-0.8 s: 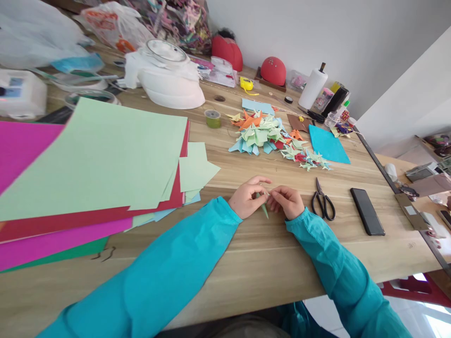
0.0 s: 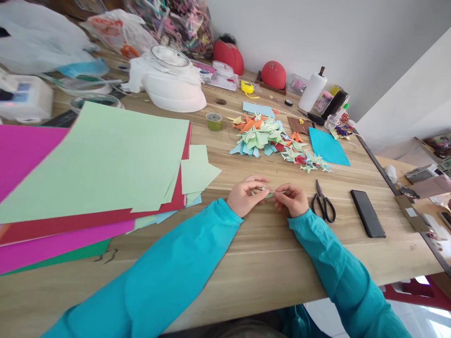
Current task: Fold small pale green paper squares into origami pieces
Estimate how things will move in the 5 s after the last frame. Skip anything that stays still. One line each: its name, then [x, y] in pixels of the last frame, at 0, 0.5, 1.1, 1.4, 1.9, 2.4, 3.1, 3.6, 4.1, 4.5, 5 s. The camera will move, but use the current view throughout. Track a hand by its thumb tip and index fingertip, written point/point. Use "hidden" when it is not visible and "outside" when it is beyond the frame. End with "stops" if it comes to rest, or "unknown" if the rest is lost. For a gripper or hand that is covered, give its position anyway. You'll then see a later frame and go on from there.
pale green origami piece: [266, 192] [279, 200] [280, 201] [280, 201] [278, 201] [279, 198] [279, 200] [280, 200] [275, 203] [272, 200] [271, 200]
left hand: [271, 192]/[270, 191] [271, 201]/[274, 195] [275, 206]/[271, 203] [273, 204]/[272, 196] [274, 200]/[269, 200] [274, 198]/[270, 199] [272, 200]/[269, 200] [269, 199]/[269, 198] [273, 199]/[271, 191] [275, 207]/[278, 192] [276, 206]/[281, 201]
right hand: [274, 194]/[276, 192] [285, 185]/[284, 189] [283, 186]/[282, 190] [284, 185]/[283, 189] [286, 184]/[285, 187] [288, 184]/[286, 187] [286, 184]/[284, 188] [288, 184]/[286, 187] [282, 189]/[280, 190] [279, 189]/[277, 189] [281, 186]/[279, 184]

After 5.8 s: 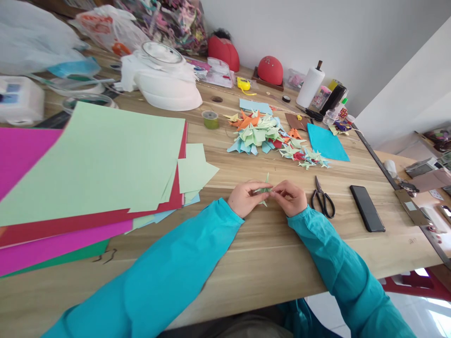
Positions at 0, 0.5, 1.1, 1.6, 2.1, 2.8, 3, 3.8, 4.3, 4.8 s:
left hand: [272, 194]/[275, 187] [271, 195]/[270, 193] stops

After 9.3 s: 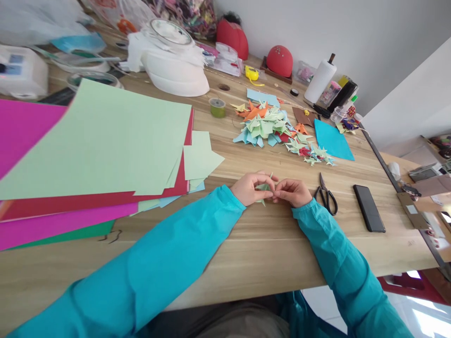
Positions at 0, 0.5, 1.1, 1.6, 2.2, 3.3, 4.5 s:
right hand: [275, 195]/[276, 193] [276, 196]/[275, 194] [277, 194]/[276, 193] [274, 193]/[279, 188] [278, 189]/[275, 185] [275, 189]/[279, 182] [278, 183]/[277, 188]

